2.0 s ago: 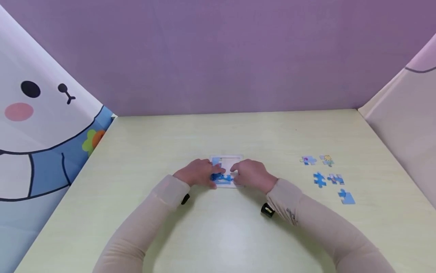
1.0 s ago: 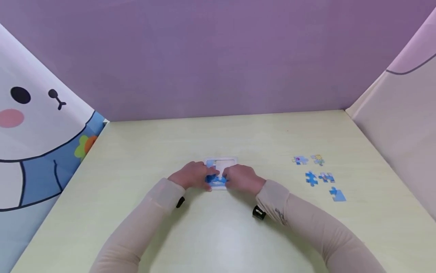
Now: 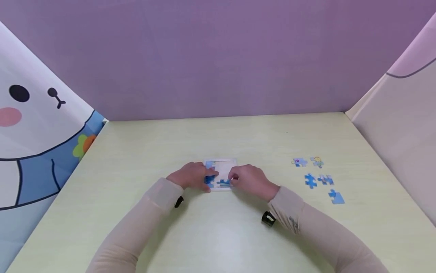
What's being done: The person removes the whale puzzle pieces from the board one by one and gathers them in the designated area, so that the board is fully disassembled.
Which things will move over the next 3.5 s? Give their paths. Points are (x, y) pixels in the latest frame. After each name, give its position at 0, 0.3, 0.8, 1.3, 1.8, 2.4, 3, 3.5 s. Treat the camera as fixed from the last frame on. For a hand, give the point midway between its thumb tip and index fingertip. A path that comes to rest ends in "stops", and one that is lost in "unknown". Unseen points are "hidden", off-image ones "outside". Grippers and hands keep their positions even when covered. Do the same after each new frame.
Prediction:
two-tone blue edge puzzle piece: (224, 184) (232, 184) (239, 183) (244, 185) (251, 183) (263, 182) (276, 185) (285, 186)
right hand: (229, 183) (237, 184) (244, 182) (249, 182) (255, 181) (267, 181) (280, 183) (290, 184)

